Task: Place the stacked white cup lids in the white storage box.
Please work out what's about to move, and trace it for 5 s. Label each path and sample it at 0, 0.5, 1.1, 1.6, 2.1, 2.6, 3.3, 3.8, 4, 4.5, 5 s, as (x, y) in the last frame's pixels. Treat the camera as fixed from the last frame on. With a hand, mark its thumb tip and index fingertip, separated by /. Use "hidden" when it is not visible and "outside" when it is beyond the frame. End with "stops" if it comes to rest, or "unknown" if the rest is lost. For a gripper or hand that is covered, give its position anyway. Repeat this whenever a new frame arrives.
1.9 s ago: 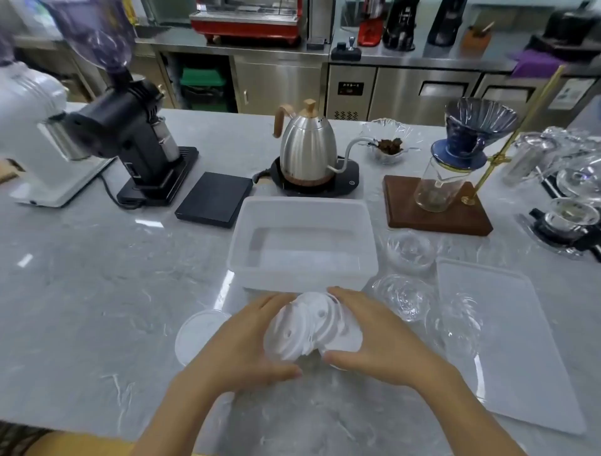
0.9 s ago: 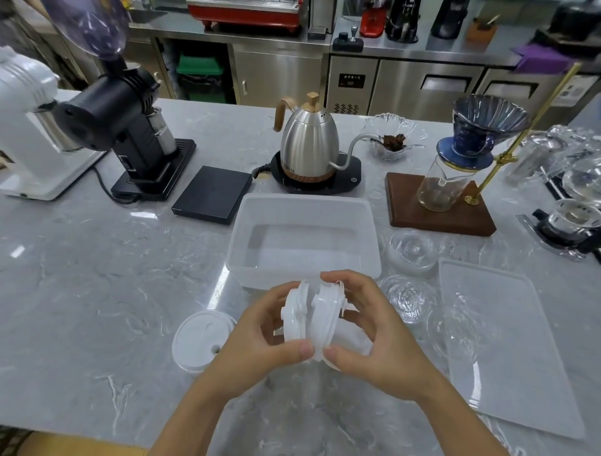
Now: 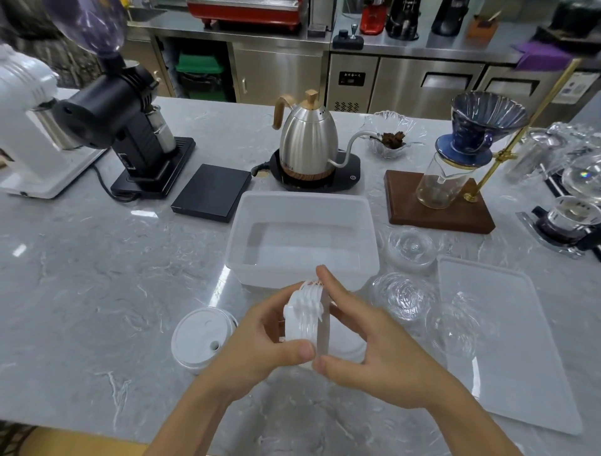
stack of white cup lids: (306, 320) (305, 327) (289, 322) (304, 322) (302, 320) (306, 324) (314, 328) (309, 325) (302, 325) (300, 322) (299, 320)
few white cup lids: (346, 340) (346, 340) (346, 340) (348, 327) (350, 322) (344, 323) hidden hidden hidden hidden hidden
few white cup lids: hidden hidden hidden hidden hidden (360, 337) (360, 337) (360, 337) (360, 337) (350, 333) (357, 322)
left hand: (329, 343)/(325, 286) (322, 338)/(323, 300) (303, 323)/(304, 299) (323, 325)/(316, 298) (321, 321)/(315, 296) (332, 321)/(327, 298) (334, 334)/(334, 295) (339, 347)/(331, 301) (331, 351)/(321, 296) (331, 343)/(316, 299) (331, 343)/(314, 290)
right hand: (313, 360)/(320, 267) (308, 368)/(320, 274) (351, 351)/(365, 281) (337, 363)/(341, 298) (335, 358)/(349, 289) (334, 362)/(332, 282) (321, 374)/(324, 274) (308, 378)/(327, 275) (339, 374)/(359, 279) (332, 364)/(348, 295) (340, 362)/(354, 292)

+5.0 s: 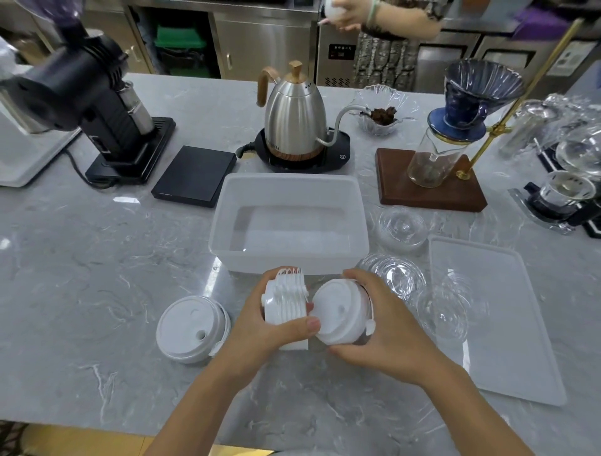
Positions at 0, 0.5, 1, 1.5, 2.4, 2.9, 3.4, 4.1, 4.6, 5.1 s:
stack of white cup lids: (286, 307) (290, 310) (307, 311) (304, 311) (277, 309) (223, 312) (231, 264) (257, 216) (253, 240) (249, 242)
left hand: (318, 330)/(302, 275) (317, 332)/(309, 277) (329, 339)/(317, 279) (331, 340)/(320, 279) (260, 296)/(266, 270) (226, 314)/(213, 288) (212, 270)/(219, 251) (252, 189)/(253, 209) (246, 221)/(248, 229) (232, 214)/(244, 214)
right hand: (330, 346)/(342, 276) (326, 353)/(333, 263) (315, 354)/(323, 270) (310, 366)/(318, 267) (270, 348)/(262, 292) (242, 323)/(251, 269) (264, 258)/(264, 240) (273, 200)/(271, 207) (264, 227)/(269, 236) (265, 212)/(271, 218)

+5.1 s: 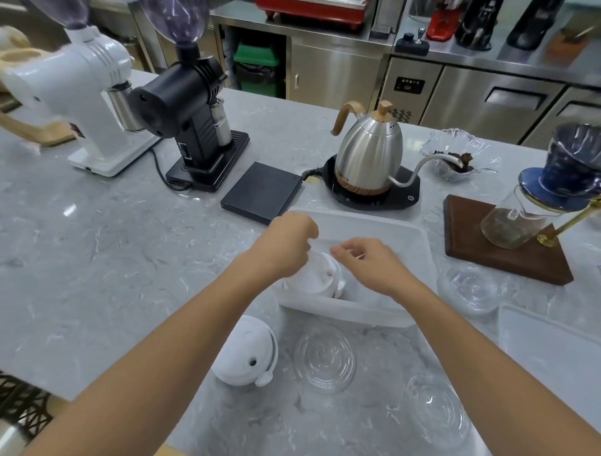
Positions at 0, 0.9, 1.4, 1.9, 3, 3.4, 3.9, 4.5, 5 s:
stack of white cup lids: (245, 351) (245, 351) (246, 346) (281, 301) (320, 237) stops
left hand: (298, 242)/(308, 243) (203, 357)/(206, 346) (222, 353)/(221, 346) (253, 311)/(252, 292) (304, 236)/(293, 242) (302, 235)/(292, 240) (300, 234)/(299, 237) (315, 272)/(318, 278) (325, 378)/(310, 351)
right hand: (332, 246)/(334, 252) (269, 344)/(267, 319) (265, 348)/(263, 314) (281, 341)/(297, 273) (330, 240)/(341, 231) (329, 236)/(336, 232) (327, 236)/(336, 227) (382, 266)/(378, 257) (369, 364)/(367, 353)

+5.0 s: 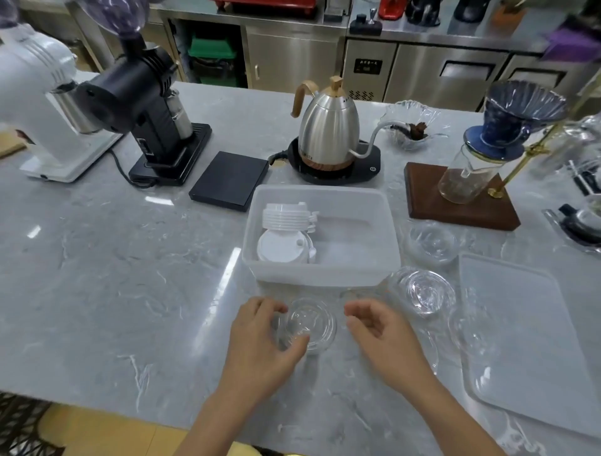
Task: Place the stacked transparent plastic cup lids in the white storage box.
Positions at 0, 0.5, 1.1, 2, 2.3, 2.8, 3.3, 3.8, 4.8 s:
transparent plastic cup lids: (308, 325) (307, 329) (322, 323) (346, 341) (365, 329) (363, 328) (374, 334) (383, 337) (398, 337)
transparent plastic cup lid: (423, 350) (423, 350) (415, 357) (422, 339) (385, 332) hidden hidden hidden hidden
left hand: (307, 338)/(291, 317) (333, 347)/(305, 299) (327, 325)/(331, 295) (338, 306)/(361, 300) (353, 302)/(379, 296) (368, 304)/(392, 307) (368, 294)/(395, 297) (376, 299)/(404, 304) (402, 291)/(420, 297)
right hand: (346, 320)/(342, 310) (345, 331)/(339, 319) (388, 370)/(399, 329) (415, 333)/(418, 312) (378, 343)/(380, 328) (363, 361)/(358, 347) (491, 326)/(512, 300) (473, 319)/(510, 282) (394, 348)/(391, 302)

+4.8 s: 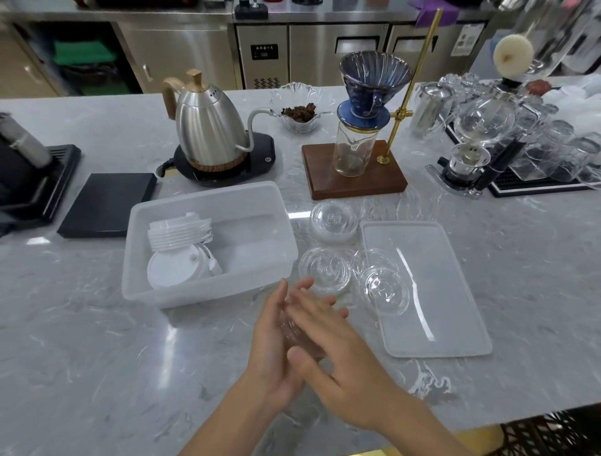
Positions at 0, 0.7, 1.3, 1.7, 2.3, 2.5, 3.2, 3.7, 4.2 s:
transparent plastic cup lids: (296, 329) (301, 331) (296, 338) (297, 335) (311, 324) (306, 324) (307, 335) (303, 335) (308, 328)
transparent plastic cup lid: (385, 291) (385, 291) (385, 291) (382, 288) (320, 317) hidden hidden hidden hidden
left hand: (293, 282)/(318, 280) (300, 299)/(314, 288) (298, 301)/(310, 292) (299, 297)/(310, 290) (299, 279)/(322, 284) (289, 275)/(320, 282) (306, 293)/(313, 282) (299, 295)/(309, 282) (310, 291)/(316, 282)
right hand: (290, 343)/(284, 296) (311, 340)/(302, 301) (397, 276)/(406, 300) (356, 304)/(388, 256) (339, 301)/(330, 287) (313, 331)/(300, 304) (349, 292)/(348, 275) (352, 290)/(376, 237) (353, 272)/(365, 263)

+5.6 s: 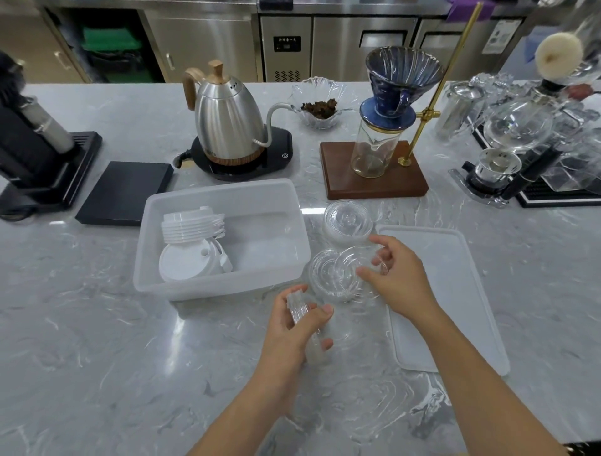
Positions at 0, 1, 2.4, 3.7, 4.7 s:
transparent plastic cup lids: (305, 324) (301, 318) (297, 306) (310, 303) (315, 320)
small stack of transparent lids: (333, 275) (333, 275) (331, 288) hidden hidden
left hand: (335, 314)/(316, 288) (329, 308)/(306, 280) (331, 304)/(307, 275) (337, 309)/(313, 274) (342, 323)/(326, 284)
right hand: (356, 268)/(369, 238) (355, 287)/(347, 274) (338, 303)/(349, 251) (339, 311)/(344, 283) (312, 376)/(324, 282)

